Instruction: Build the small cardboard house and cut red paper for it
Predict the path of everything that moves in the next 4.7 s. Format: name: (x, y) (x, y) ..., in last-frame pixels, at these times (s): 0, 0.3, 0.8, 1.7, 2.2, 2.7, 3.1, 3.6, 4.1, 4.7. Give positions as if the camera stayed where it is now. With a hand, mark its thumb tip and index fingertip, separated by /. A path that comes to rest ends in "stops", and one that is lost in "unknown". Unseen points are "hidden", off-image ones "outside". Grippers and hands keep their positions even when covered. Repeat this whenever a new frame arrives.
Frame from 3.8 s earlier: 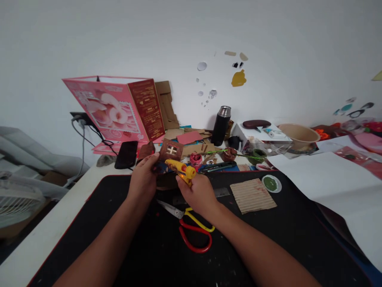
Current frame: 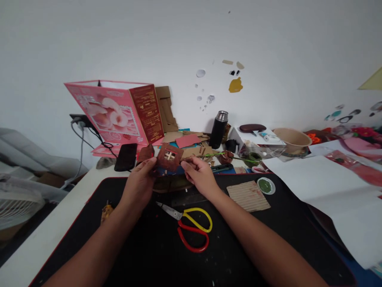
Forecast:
yellow hot glue gun: (107, 214) (107, 214) (107, 214) (107, 214) (108, 226) (110, 239) (122, 239) (96, 228) (75, 235) (75, 235)
small brown cardboard house with cross windows: (169, 157) (180, 160) (183, 162) (183, 159) (183, 158) (179, 164) (176, 166) stops
left hand: (158, 158)/(158, 157) (171, 161)/(169, 163) (174, 163)/(171, 160) (164, 197)/(165, 189) unknown
right hand: (181, 162)/(182, 166) (190, 163)/(190, 166) (192, 163)/(191, 166) (194, 163)/(194, 167) (193, 164)/(192, 166) (190, 167)/(191, 170) (186, 170)/(188, 173) (185, 171)/(185, 175) (185, 174)/(184, 178) (187, 172)/(185, 174)

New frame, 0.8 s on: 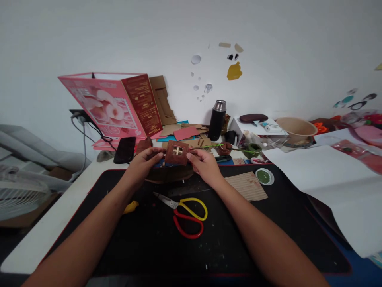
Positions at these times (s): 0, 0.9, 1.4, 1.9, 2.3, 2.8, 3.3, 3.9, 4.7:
yellow hot glue gun: (128, 207) (128, 207) (117, 216) (105, 227) (119, 226) (95, 215) (74, 220) stops
small brown cardboard house with cross windows: (177, 153) (177, 150) (176, 149) (173, 155) (171, 157) stops
left hand: (167, 153)/(166, 151) (160, 187)/(161, 180) unknown
right hand: (186, 154)/(186, 157) (187, 153)/(189, 157) (186, 154)/(187, 157) (183, 157)/(185, 161) (180, 160)/(183, 164) (179, 162)/(180, 165) (180, 165)/(180, 169) (182, 163)/(181, 165) (183, 165)/(182, 166)

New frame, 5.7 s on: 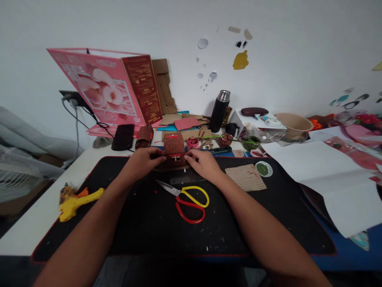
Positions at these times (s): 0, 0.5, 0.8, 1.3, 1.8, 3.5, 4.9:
left hand: (167, 157)/(165, 158) (166, 157)/(165, 159) (165, 157)/(164, 159) (164, 158)/(163, 159) (165, 160)/(164, 160) (167, 170)/(167, 171) unknown
right hand: (185, 157)/(185, 159) (191, 149)/(189, 152) (192, 148)/(190, 150) (186, 159)/(185, 159) (184, 162)/(184, 163) (185, 163)/(185, 166) (184, 167)/(188, 170)

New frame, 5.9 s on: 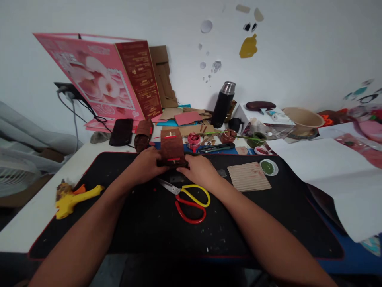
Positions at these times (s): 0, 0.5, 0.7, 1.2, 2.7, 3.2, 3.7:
right hand: (178, 168)/(184, 164) (179, 166)/(184, 164) (179, 166)/(184, 164) (179, 166)/(183, 163) (180, 165)/(183, 167) (182, 161)/(186, 169) (179, 168)/(184, 165)

